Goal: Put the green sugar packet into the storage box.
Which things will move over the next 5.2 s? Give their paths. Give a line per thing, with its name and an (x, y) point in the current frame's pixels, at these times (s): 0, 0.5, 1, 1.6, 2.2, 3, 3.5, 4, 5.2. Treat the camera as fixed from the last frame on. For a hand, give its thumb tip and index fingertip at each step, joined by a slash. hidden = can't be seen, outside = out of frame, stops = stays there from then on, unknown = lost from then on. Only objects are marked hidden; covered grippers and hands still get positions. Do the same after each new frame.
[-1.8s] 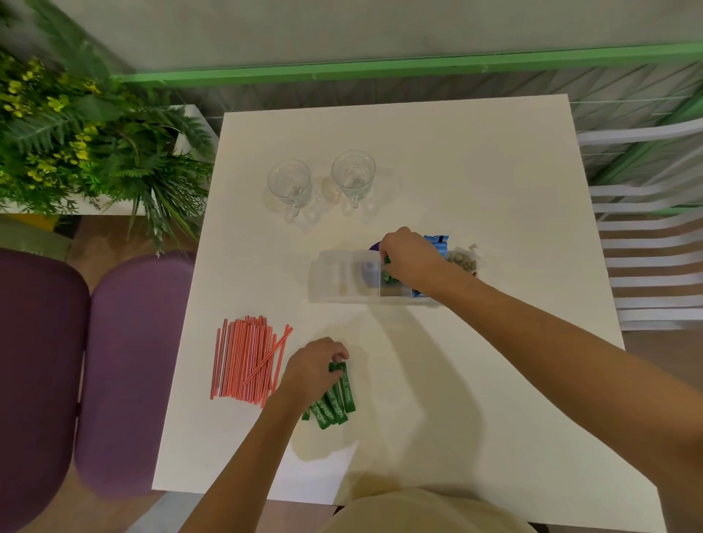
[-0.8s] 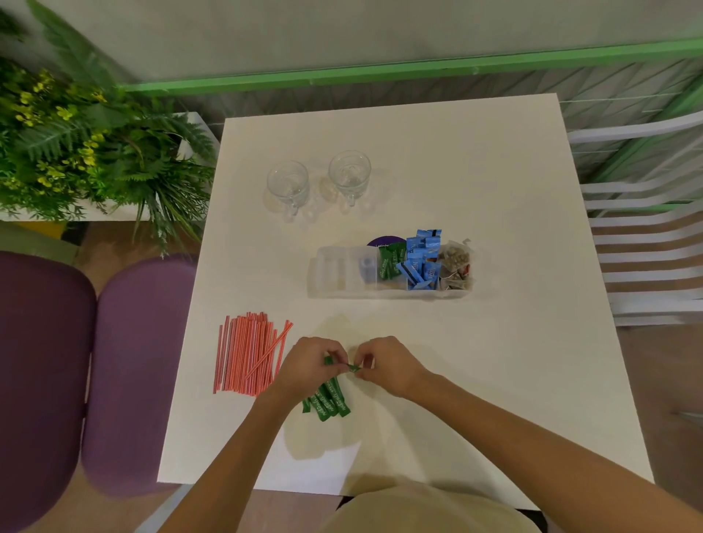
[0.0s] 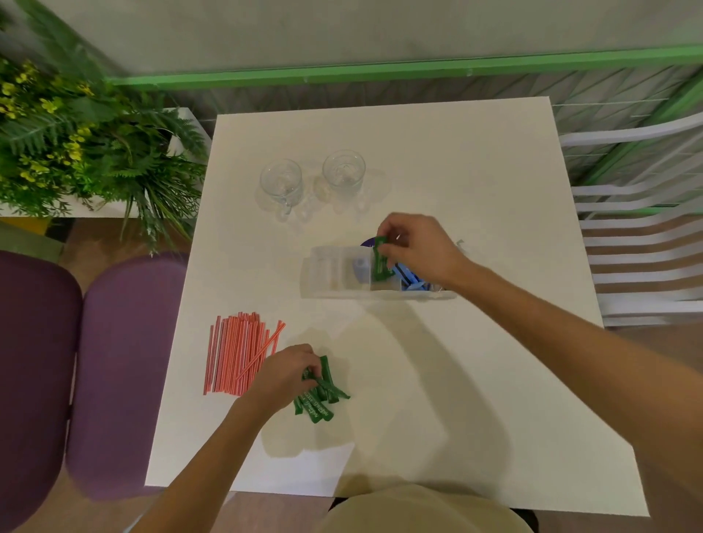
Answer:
green sugar packet: (333, 388) (354, 335) (383, 261) (386, 263) hidden hidden hidden hidden hidden
green sugar packet: hidden hidden hidden hidden hidden (333, 407) (367, 359) (384, 266) hidden
left hand: (317, 384)/(318, 379) (341, 331)/(345, 330) (375, 257)/(374, 256) (381, 257)/(384, 251) (320, 359)/(322, 360) (321, 405)/(321, 402) (366, 353)/(369, 352) (335, 332)/(341, 328) (332, 362)/(336, 355)
right hand: (387, 250)/(383, 247) (385, 242)/(384, 245) (399, 249)/(396, 252) (408, 241)/(403, 241) (380, 349)/(385, 353) (360, 400)/(360, 392) (369, 357)/(367, 355) (387, 250)/(383, 247) (372, 287)/(366, 292)

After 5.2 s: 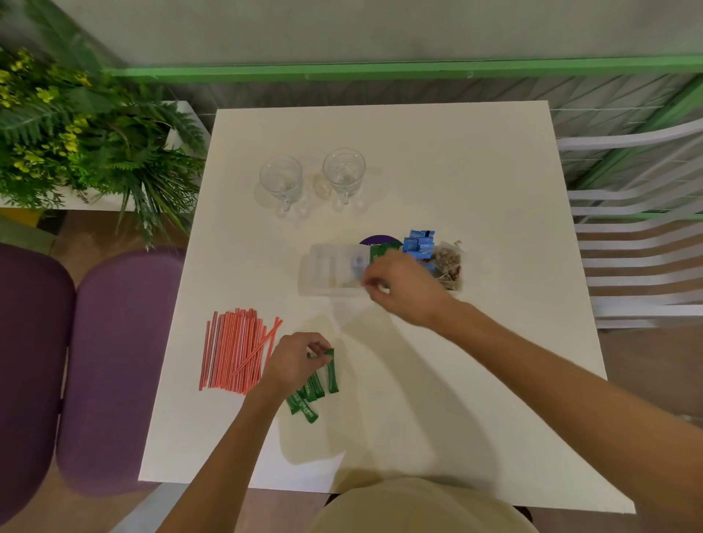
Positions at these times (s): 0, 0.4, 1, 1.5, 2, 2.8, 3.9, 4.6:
green sugar packet: (332, 371) (372, 350) (386, 266) (379, 270) (379, 274) hidden hidden hidden
green sugar packet: hidden hidden hidden hidden hidden (312, 383) (377, 295) (390, 270)
green sugar packet: hidden hidden hidden hidden hidden hidden (332, 394) (377, 262)
left hand: (329, 359)/(333, 352) (357, 334)/(358, 334) (343, 311)/(347, 308) (297, 353)/(302, 347) (314, 365)/(317, 358) (302, 374)/(300, 368) (335, 377)/(329, 375) (365, 253)/(362, 251)
right hand: (371, 285)/(365, 290) (359, 342)/(361, 342) (386, 249)/(383, 248) (389, 252)/(380, 260) (379, 256)/(377, 258) (313, 373)/(323, 361) (381, 294)/(372, 279) (395, 250)/(390, 254)

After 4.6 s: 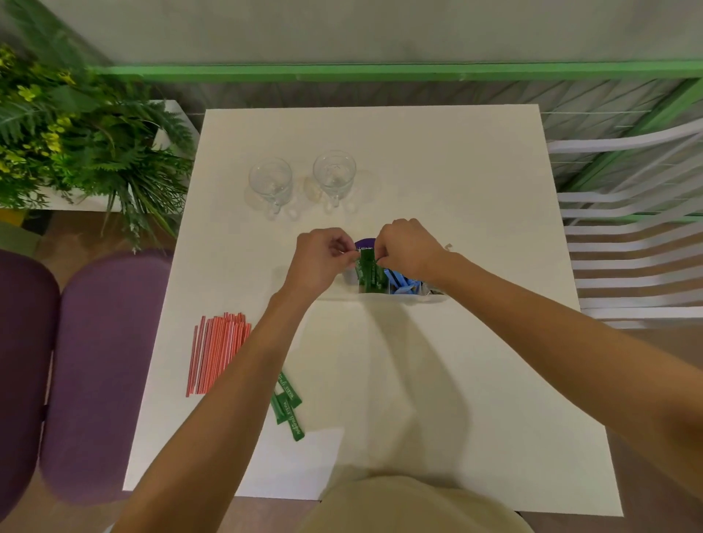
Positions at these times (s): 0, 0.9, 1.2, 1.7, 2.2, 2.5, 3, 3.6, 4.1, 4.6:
green sugar packet: (289, 389) (289, 389) (289, 389) (289, 389) (278, 376) (297, 375) (353, 341) (366, 271) (377, 276) hidden
green sugar packet: (277, 407) (277, 407) (277, 407) (277, 407) (261, 406) (269, 384) (321, 356) (346, 273) (365, 268) (368, 271)
left hand: (354, 258)/(351, 256) (334, 281)/(337, 281) (285, 350)/(285, 353) (279, 391)/(269, 393) (266, 400)/(265, 400) (271, 380)/(277, 371) (326, 345)/(327, 333) (351, 263)/(352, 258) (363, 268)/(362, 260) (366, 276)/(369, 270)
right hand: (385, 255)/(380, 258) (376, 244)/(377, 255) (352, 305)/(354, 310) (293, 373)/(301, 370) (291, 374)/(291, 372) (293, 371)/(299, 364) (352, 326)/(352, 330) (376, 254)/(371, 253) (376, 258)/(374, 261) (384, 248)/(383, 253)

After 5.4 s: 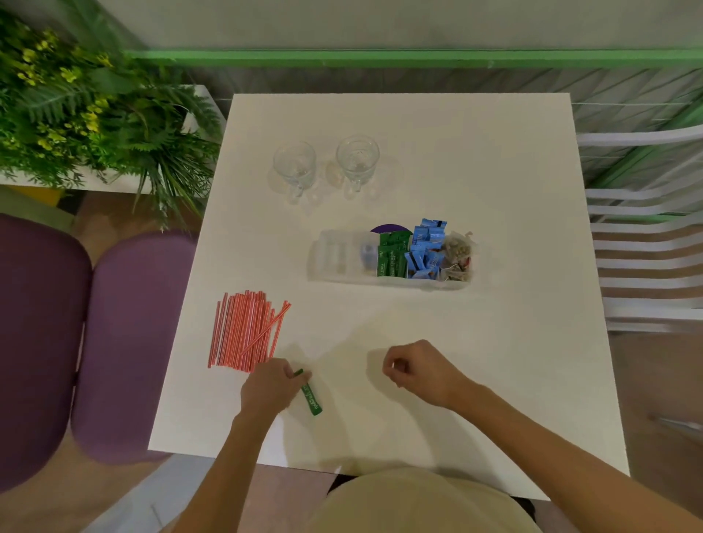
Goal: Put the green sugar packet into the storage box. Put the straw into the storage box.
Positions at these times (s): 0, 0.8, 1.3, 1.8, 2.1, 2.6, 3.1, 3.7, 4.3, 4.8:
green sugar packet: (309, 393) (343, 385) (372, 342) (400, 250) (395, 256) (393, 255) hidden hidden hidden hidden
left hand: (308, 371)/(293, 383) (345, 393)/(344, 379) (376, 354)/(368, 350) (381, 257)/(384, 248) (389, 262)/(388, 256) (383, 257)/(385, 252) (365, 310)/(376, 316) (390, 411)/(403, 424) (240, 378)/(250, 378) (251, 330)/(233, 331)
right hand: (389, 367)/(389, 376) (380, 376)/(378, 373) (380, 348)/(375, 346) (405, 225)/(401, 228) (405, 244)/(398, 250) (406, 249)/(406, 252) (404, 275)/(405, 287) (404, 408)/(398, 414) (333, 402)/(331, 412) (312, 386)/(309, 394)

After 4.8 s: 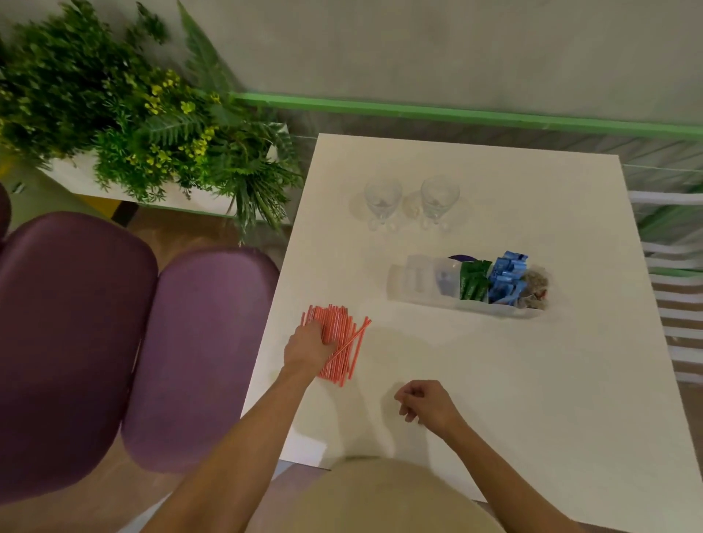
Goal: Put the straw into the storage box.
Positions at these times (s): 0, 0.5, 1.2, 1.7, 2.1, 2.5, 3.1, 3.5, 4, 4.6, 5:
bunch of red straws: hidden (325, 343) (387, 350) (424, 372) (420, 375) (408, 377) (418, 391) (418, 386) (416, 383) (431, 384) (416, 374)
bunch of red straws: hidden hidden hidden hidden hidden hidden hidden (321, 343) (413, 365) hidden hidden
left hand: (337, 340)/(321, 340) (328, 341)/(324, 348) (378, 361)/(384, 373) (415, 370)/(422, 391) (413, 369)/(415, 373) (369, 351)/(377, 354) (335, 341)/(327, 346) (321, 333)/(320, 348) (404, 371)/(401, 375) (428, 376)/(414, 382) (395, 344)/(410, 366)
right hand: (400, 397)/(399, 405) (418, 400)/(416, 408) (411, 349)/(406, 355) (423, 357)/(420, 364) (426, 366)/(422, 370) (426, 368)/(421, 370) (434, 381)/(431, 384) (433, 377)/(431, 379) (424, 373)/(419, 374) (430, 370)/(420, 378) (431, 362)/(422, 366)

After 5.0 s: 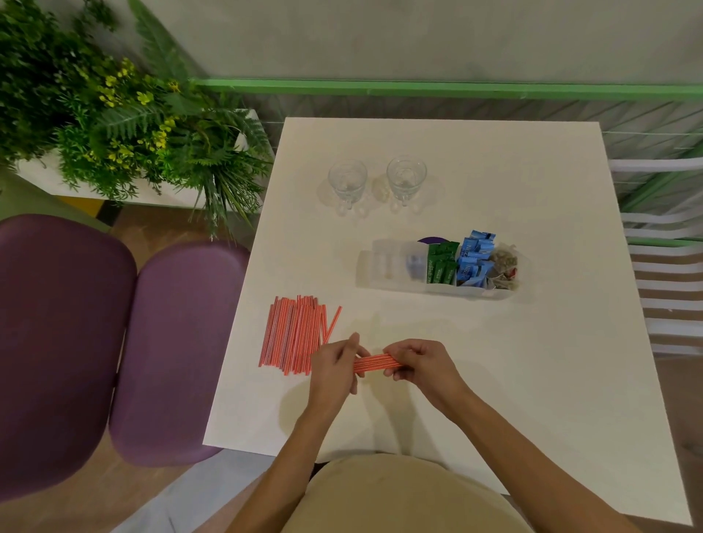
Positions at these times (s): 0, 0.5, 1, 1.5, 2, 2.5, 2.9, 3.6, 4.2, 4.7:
bunch of red straws: (377, 363) (384, 356) (386, 342) (411, 283) (421, 260) (415, 269) (418, 270) (413, 261) (417, 253) (417, 253)
left hand: (354, 333)/(370, 355) (391, 362)/(393, 348) (387, 349)/(388, 333) (399, 290)/(400, 281) (396, 285)/(387, 234) (397, 284)/(388, 235) (398, 284)/(389, 234) (398, 286)/(388, 233) (305, 332)/(310, 327) (310, 335)/(298, 324)
right hand: (392, 350)/(383, 354) (391, 348)/(386, 352) (402, 339)/(398, 335) (423, 277)/(420, 276) (423, 250)/(422, 250) (415, 249)/(421, 257) (414, 250)/(418, 256) (404, 234)/(406, 238) (412, 264)/(402, 261) (404, 350)/(410, 355)

